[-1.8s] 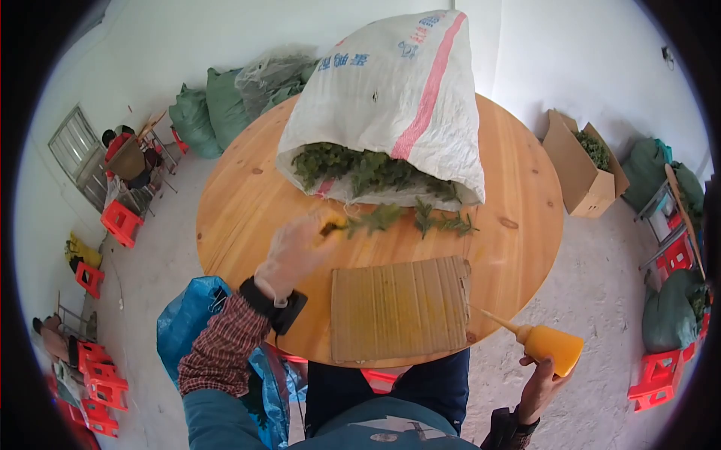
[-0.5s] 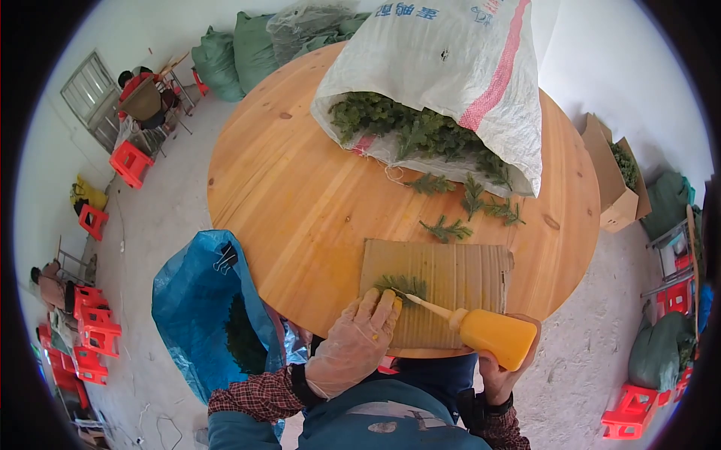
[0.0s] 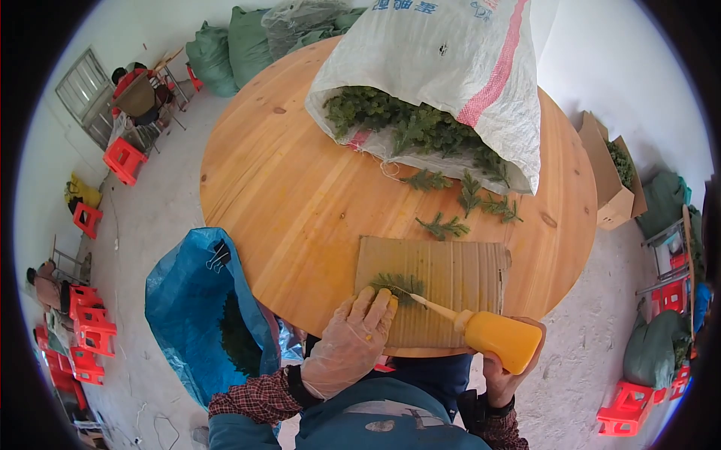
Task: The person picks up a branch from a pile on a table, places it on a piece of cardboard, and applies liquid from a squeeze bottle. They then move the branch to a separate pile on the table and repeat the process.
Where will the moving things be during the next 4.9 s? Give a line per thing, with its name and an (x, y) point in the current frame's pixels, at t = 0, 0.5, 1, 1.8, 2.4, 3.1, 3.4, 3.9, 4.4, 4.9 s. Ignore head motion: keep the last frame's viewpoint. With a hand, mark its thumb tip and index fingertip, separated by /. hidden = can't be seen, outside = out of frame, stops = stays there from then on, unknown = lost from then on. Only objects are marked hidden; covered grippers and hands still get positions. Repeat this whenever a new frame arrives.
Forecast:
yellow squeeze bottle: (499, 339) (491, 334) (511, 345) (530, 352) (546, 351) (543, 349) (538, 353) (529, 363) (534, 362) (501, 363)
green pine sprig: (398, 286) (398, 286) (400, 287) (408, 292) (337, 215) stops
green pine sprig: (443, 227) (443, 227) (443, 227) (443, 227) (451, 231) (399, 285) (398, 286) (396, 289) (405, 287) (414, 286)
left hand: (379, 332)/(387, 303) (379, 330)/(387, 303) (380, 329)/(388, 302) (381, 307)/(395, 277) (433, 237)/(439, 217) (362, 304)/(359, 288) (386, 306)/(392, 287) (385, 313)/(394, 297) (378, 302)/(380, 283) (384, 312)/(401, 288)
right hand: (479, 356)/(519, 321) (471, 351)/(511, 315) (495, 359)/(530, 327) (524, 359)/(547, 336) (548, 361)/(554, 336) (547, 359)/(552, 334) (542, 365)/(549, 335) (529, 383)/(540, 338) (532, 383)/(540, 338) (478, 384)/(520, 344)

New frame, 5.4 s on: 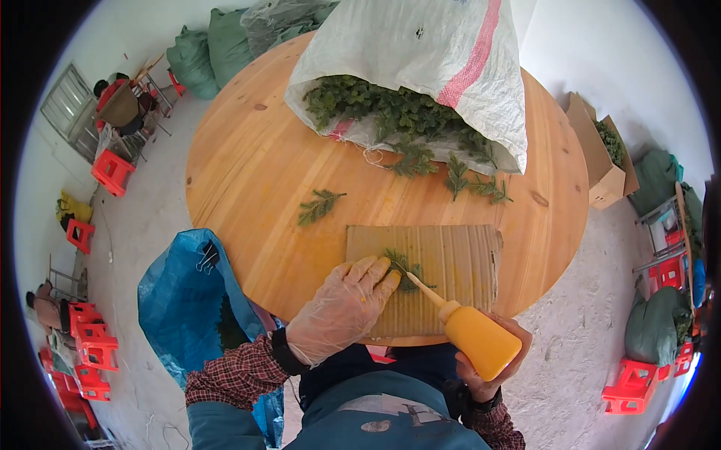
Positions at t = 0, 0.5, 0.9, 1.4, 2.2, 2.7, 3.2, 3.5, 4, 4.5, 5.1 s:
yellow squeeze bottle: (481, 340) (490, 351) (501, 358) (526, 357) (493, 308) (496, 314) (503, 314) (514, 312) (515, 312) (520, 310) (481, 302)
green pine sprig: (403, 271) (406, 271) (407, 270) (405, 270) (304, 220) stops
green pine sprig: (411, 163) (411, 163) (411, 163) (411, 163) (411, 163) (416, 160) (374, 194) (365, 249) (402, 259) (395, 251) (390, 248)
left hand: (377, 302)/(392, 274) (377, 305)/(393, 273) (377, 305)/(394, 275) (381, 301)/(393, 272) (290, 210)/(287, 185) (396, 174)/(399, 162) (378, 219)/(366, 206) (368, 274)/(357, 263) (400, 273)/(388, 256) (371, 289)/(379, 257) unknown
right hand: (446, 361)/(505, 320) (455, 370)/(512, 333) (468, 373)/(522, 340) (510, 371)/(531, 338) (506, 321)/(488, 294) (507, 328)/(490, 302) (517, 329)/(497, 302) (527, 326)/(509, 301) (530, 325)/(514, 302) (526, 325)/(519, 298) (460, 323)/(497, 286)

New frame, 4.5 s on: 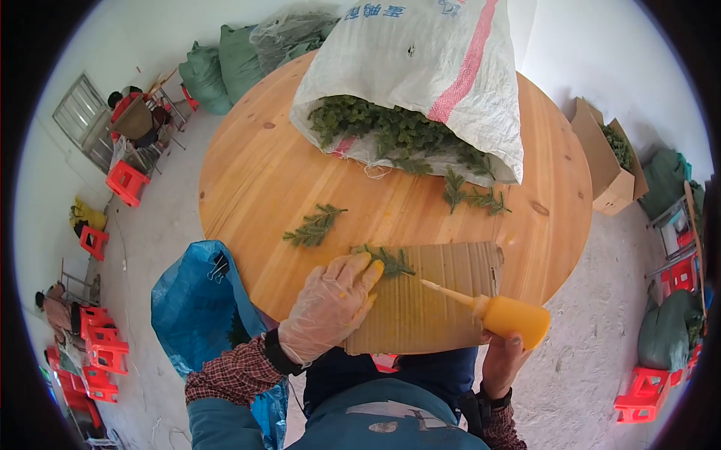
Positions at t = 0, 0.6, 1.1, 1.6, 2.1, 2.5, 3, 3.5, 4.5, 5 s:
yellow squeeze bottle: (514, 319) (473, 312) (477, 314) (475, 313) (470, 312) (471, 309) (482, 317) (497, 323) (512, 320) (515, 320)
green pine sprig: (389, 262) (384, 259) (381, 258) (382, 258) (384, 259) (385, 259) (387, 258) (389, 260) (300, 216) hidden
right hand: (519, 335)/(514, 308) (450, 332)/(491, 296) (453, 332)/(494, 297) (449, 329)/(492, 296) (446, 330)/(489, 296) (444, 327)/(487, 294) (456, 331)/(500, 302) (475, 333)/(514, 308) (522, 330)/(513, 309) (524, 331)/(515, 310)

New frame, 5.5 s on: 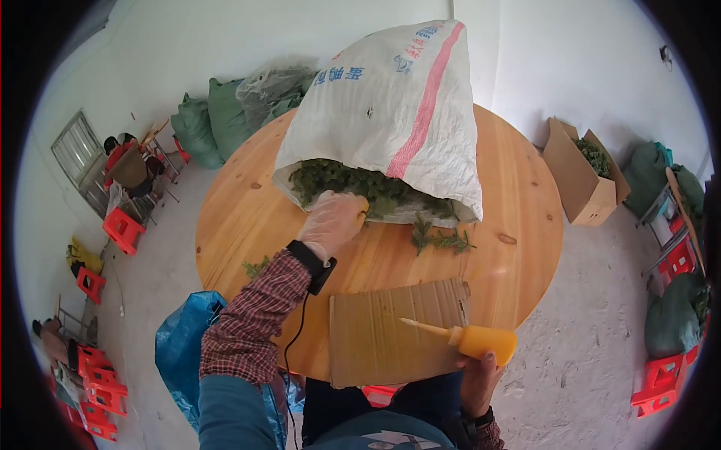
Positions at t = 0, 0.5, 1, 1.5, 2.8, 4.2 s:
yellow squeeze bottle: (484, 343) (485, 346) (474, 349) (469, 343) (427, 331) (447, 339)
green pine sprig: (380, 207) (360, 322) (346, 310) (356, 303) stops
left hand: (358, 216)/(358, 212) (363, 343)/(352, 331) (346, 324)/(337, 318) (345, 332)/(352, 308) stops
right hand: (494, 352)/(482, 336) (493, 354)/(483, 336) (477, 363)/(475, 338) (466, 353)/(473, 330) (407, 346)/(444, 316) (427, 351)/(462, 323)

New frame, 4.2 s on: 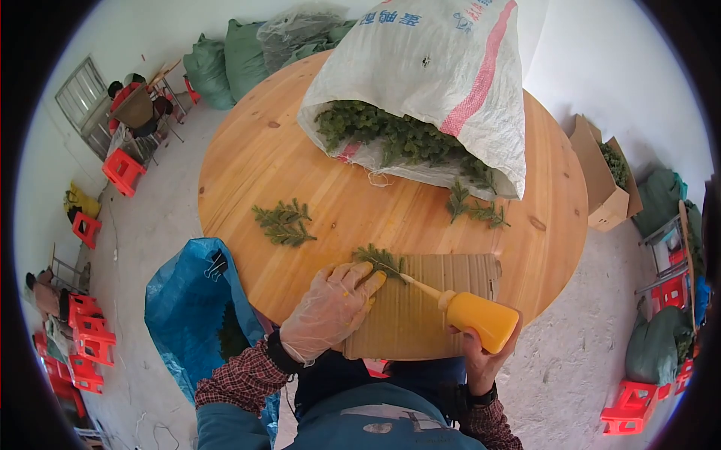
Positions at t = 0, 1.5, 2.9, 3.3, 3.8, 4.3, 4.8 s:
yellow squeeze bottle: (480, 321) (518, 328) (524, 343) (505, 351) (499, 357) (486, 356) (492, 368)
green pine sprig: (381, 262) (307, 223) hidden hidden hidden hidden hidden
green pine sprig: (457, 201) (457, 201) (417, 290) (414, 289) (417, 285) stops
left hand: (366, 305)/(380, 276) (293, 215)/(294, 199) (388, 318)/(397, 289) (386, 314)/(400, 290) (394, 315)/(402, 289) stops
right hand: (458, 331)/(496, 305) (525, 339)/(517, 317) (529, 355)/(527, 328) (497, 368)/(516, 335) (479, 373)/(510, 341) (456, 370)/(509, 342) (462, 380)/(511, 351)

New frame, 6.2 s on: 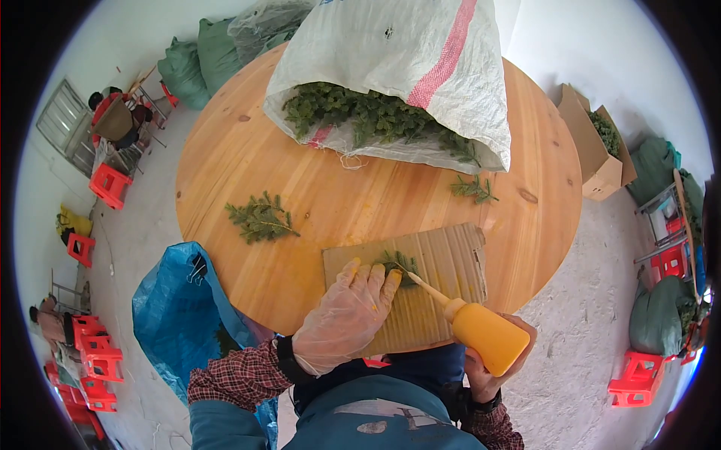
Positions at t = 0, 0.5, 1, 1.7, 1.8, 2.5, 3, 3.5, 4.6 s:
yellow squeeze bottle: (489, 336) (486, 337) (487, 340) (499, 355) (501, 357) (508, 360) (530, 355) (544, 339) (551, 342)
green pine sprig: (398, 269) (398, 269) (398, 269) (402, 270) (403, 271) (404, 271) (410, 273) (316, 224) hidden
green pine sprig: (474, 189) (474, 189) (474, 189) (474, 189) (474, 189) (474, 189) (474, 189) (474, 189) (415, 290)
left hand: (377, 305)/(389, 272) (379, 308)/(387, 273) (377, 308)/(387, 274) (378, 311)/(387, 272) (378, 312)/(387, 272) (379, 311)/(387, 273) (385, 289)/(391, 257) (311, 232)/(308, 212) (389, 284)/(403, 261)
right hand: (458, 355)/(511, 318) (454, 355)/(510, 319) (453, 357)/(508, 322) (472, 371)/(518, 336) (472, 371)/(521, 339) (482, 374)/(527, 340) (517, 363)/(538, 335) (549, 351)/(546, 324) (557, 354)/(555, 328)

